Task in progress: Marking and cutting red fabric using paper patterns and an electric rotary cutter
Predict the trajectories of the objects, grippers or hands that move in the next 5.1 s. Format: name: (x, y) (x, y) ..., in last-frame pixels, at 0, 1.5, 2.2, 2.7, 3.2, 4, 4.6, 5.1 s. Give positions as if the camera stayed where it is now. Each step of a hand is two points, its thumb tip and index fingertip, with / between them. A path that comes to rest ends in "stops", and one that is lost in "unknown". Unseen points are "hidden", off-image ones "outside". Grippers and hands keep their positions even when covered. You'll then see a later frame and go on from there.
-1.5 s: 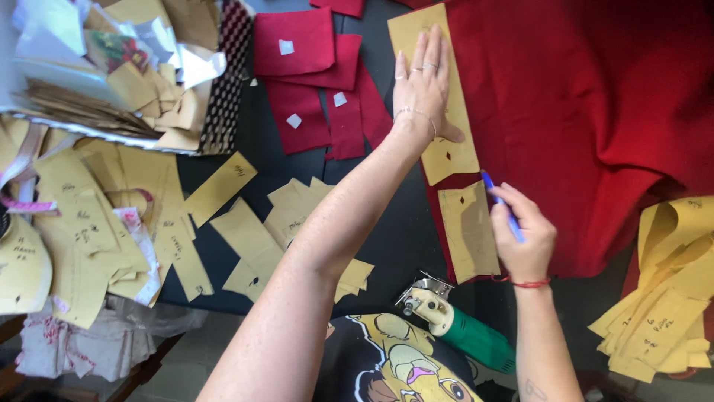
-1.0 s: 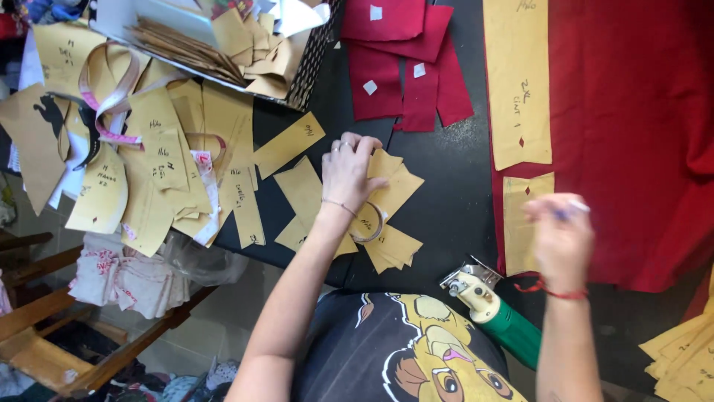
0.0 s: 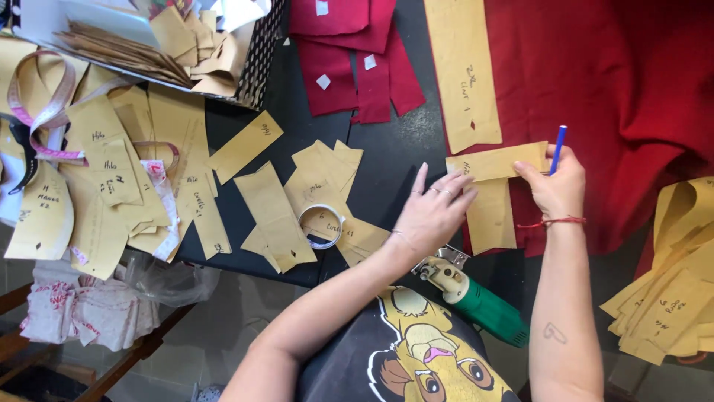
blue pen: (557, 151) (566, 161) (523, 171) (563, 173) (507, 160) (581, 229) (583, 240) (583, 240)
short wide paper pattern: (490, 214) (490, 214) (490, 214) (490, 214) (490, 214) (490, 214) (489, 244) (666, 293)
narrow paper pattern strip: (498, 162) (492, 166) (488, 168) (491, 164) (489, 161) (499, 161) (458, 201) (330, 163)
left hand: (461, 212)/(471, 189) (470, 247)/(478, 188) (482, 239)/(474, 179) (478, 238)/(473, 178) (478, 239)/(472, 179) (465, 183)/(465, 156) (448, 234)/(431, 216) (348, 204)/(310, 168)
right hand: (518, 162)/(542, 149) (560, 152)/(553, 142) (492, 173)/(507, 147) (548, 165)/(552, 137) (481, 152)/(485, 153) (548, 233)/(569, 240) (489, 277)/(546, 238) (662, 342)/(666, 317)

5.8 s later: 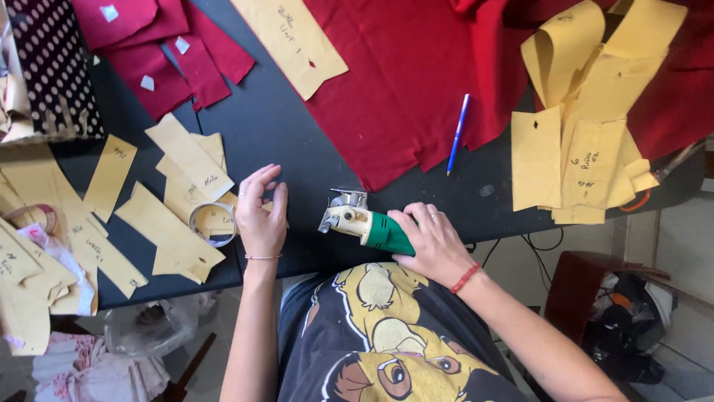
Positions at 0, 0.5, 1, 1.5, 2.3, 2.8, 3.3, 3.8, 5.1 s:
green electric rotary cutter: (377, 229) (446, 244) (463, 218) (452, 193) (411, 126) (399, 110) (393, 101) (371, 57) outside
long wide paper pattern: (286, 28) (286, 28) (286, 28) (286, 28) (286, 28) (298, 28) (260, 36) (248, 27) (232, 17)
left hand: (283, 185)/(278, 168) (344, 200)/(336, 194) (386, 182)/(392, 167) (385, 185)/(393, 173) (379, 180)/(390, 174) (333, 106)/(300, 61) (340, 127)/(300, 74) (340, 124)/(297, 75) (322, 113)/(283, 69)
right hand: (397, 253)/(392, 213) (425, 275)/(440, 240) (436, 231)/(470, 214) (429, 206)/(456, 197) (385, 142)/(412, 128) (372, 125)/(400, 113) (362, 118)/(398, 104) (340, 79)/(376, 65) outside

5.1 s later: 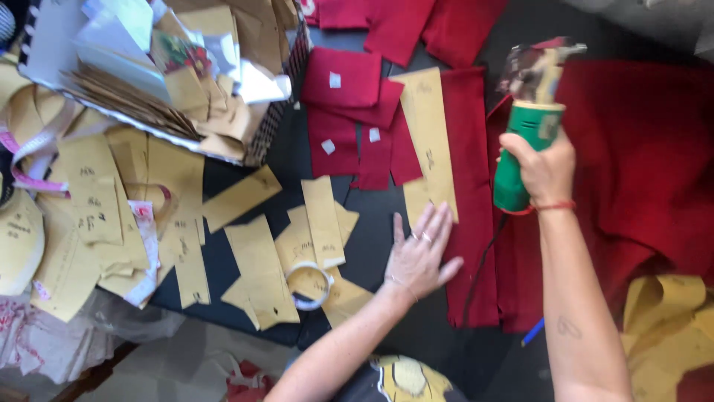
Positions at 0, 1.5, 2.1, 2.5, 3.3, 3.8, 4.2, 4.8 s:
green electric rotary cutter: (531, 128) (507, 299) (468, 290) (473, 287) (502, 291) (480, 283) (467, 280) (451, 279)
long wide paper pattern: (428, 143) (416, 192) stops
long red fabric strip: (471, 184) (447, 233) (445, 230) stops
short red fabric rectangle: hidden hidden hidden (424, 306) (422, 337) stops
left hand: (460, 258)/(453, 212) (417, 368)/(421, 361) (417, 366)/(420, 360) (433, 380)/(421, 368) (427, 322)/(428, 297) (405, 308)/(399, 288) (400, 307)/(399, 290) (397, 308)/(395, 290)
right hand: (504, 137)/(522, 129) (518, 336)/(519, 302) (477, 323)/(480, 288) (484, 326)/(478, 280) (512, 325)/(511, 289) (491, 318)/(492, 282) (479, 316)/(482, 282) (459, 313)/(464, 278)

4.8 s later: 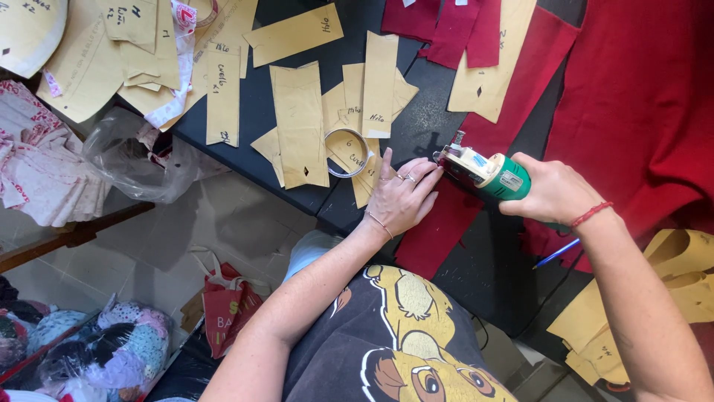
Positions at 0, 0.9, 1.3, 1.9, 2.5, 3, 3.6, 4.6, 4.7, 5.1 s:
blue pen: (557, 254) (557, 254) (557, 254) (557, 254) (557, 254) (557, 254) (557, 254) (618, 258) (618, 264) (630, 253)
green electric rotary cutter: (496, 175) (540, 259) (532, 260) stops
long wide paper pattern: (488, 73) (488, 73) (516, 23) (511, 20) (521, 88) (513, 95) (669, 329) hidden hidden hidden
long red fabric strip: (522, 89) (519, 106) (506, 101) stops
narrow red fabric piece with white label: (452, 33) (452, 33) (452, 33) (452, 33) (452, 33) (452, 33) (452, 33) (452, 17) (449, 18) (488, 31)
left hand: (436, 189)/(441, 168) (484, 202)/(484, 190) (497, 149)/(491, 151) (483, 130)/(503, 99) (454, 127)/(481, 105) (442, 147)/(460, 116) (479, 148)/(465, 135) (449, 58)/(457, 40) (451, 59)/(452, 42) (508, 23)/(493, 20)
right hand: (497, 207)/(509, 177) (509, 261)/(555, 269) (501, 257)/(561, 266) (510, 166)/(520, 152) (511, 148)/(519, 144) (511, 164)/(522, 153) (618, 366)/(652, 382) (596, 249)/(607, 253) (600, 244)/(610, 251) (612, 224)/(624, 230)

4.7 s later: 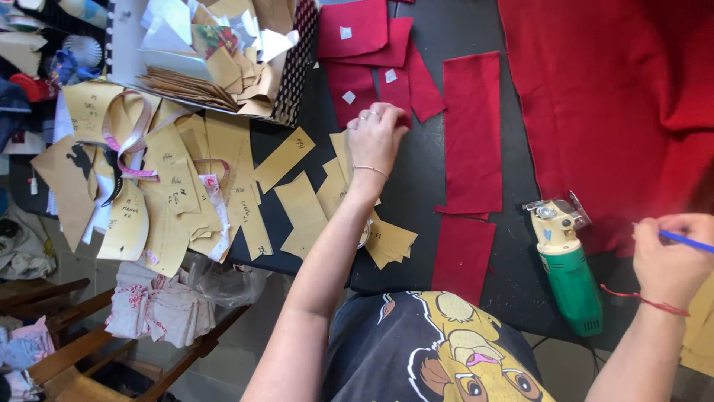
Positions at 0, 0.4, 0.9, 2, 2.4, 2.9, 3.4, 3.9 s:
blue pen: (683, 240) (672, 232) (671, 239) (669, 248) (663, 241) (619, 254) (465, 195) (467, 235)
long red fabric strip: (472, 133) (472, 133) (472, 133) (474, 137) (473, 137) (463, 63) (419, 56) (419, 56)
narrow red fabric piece with white label: (394, 92) (422, 94) (418, 93) (418, 93) hidden hidden hidden hidden
thin red fabric scrap: (463, 213) (463, 213) (463, 213) (463, 213) (463, 213) (463, 213) (452, 180) hidden
small red fabric scrap: hidden hidden (390, 121) (390, 121) (390, 121) (390, 121) (418, 130) hidden
left hand: (405, 125)/(397, 115) (425, 92)/(414, 93) (402, 55)/(413, 21) (466, 95)/(464, 57) (495, 132)/(465, 116) (456, 64)/(447, 47) (415, 140)/(403, 137) (257, 265)/(256, 271)
right hand: (652, 223)/(665, 228) (638, 207)/(652, 210) (639, 215)/(644, 213) (637, 218)/(643, 217) (635, 213)/(638, 211) (592, 218)/(581, 211) (473, 192)/(473, 189) (439, 226)/(431, 233)

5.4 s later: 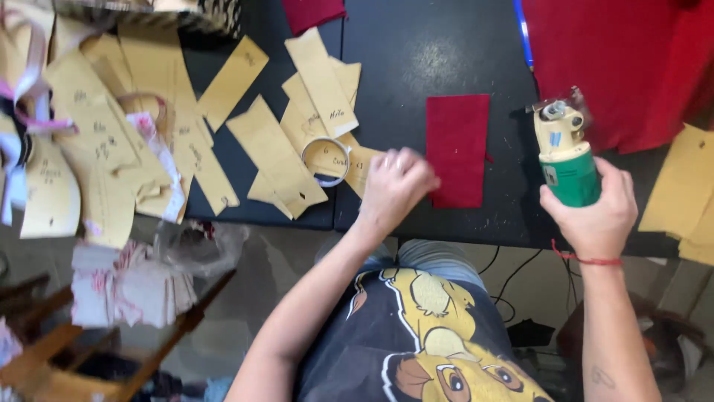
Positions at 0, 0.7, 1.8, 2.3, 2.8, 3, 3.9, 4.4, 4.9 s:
green electric rotary cutter: (569, 162) (445, 282) (444, 248) (443, 245) (444, 235) (443, 234) (436, 231) (440, 217) (444, 189)
short red fabric rectangle: (457, 151) (447, 151) (455, 142) (454, 143) (454, 136) (454, 136) (455, 128) (455, 122) (451, 123)
left hand: (438, 175)/(424, 174) (413, 198)/(409, 203) (413, 199)/(415, 177) (412, 200)/(412, 170) (414, 200)/(403, 194) (416, 199)/(404, 198) stops
right hand: (547, 190)/(591, 165) (417, 292)/(449, 284) (414, 250)/(448, 245) (411, 245)/(444, 241) (412, 238)/(446, 234) (408, 237)/(442, 234) (395, 233)/(429, 233) (403, 221)/(437, 221) (415, 194)/(438, 190)

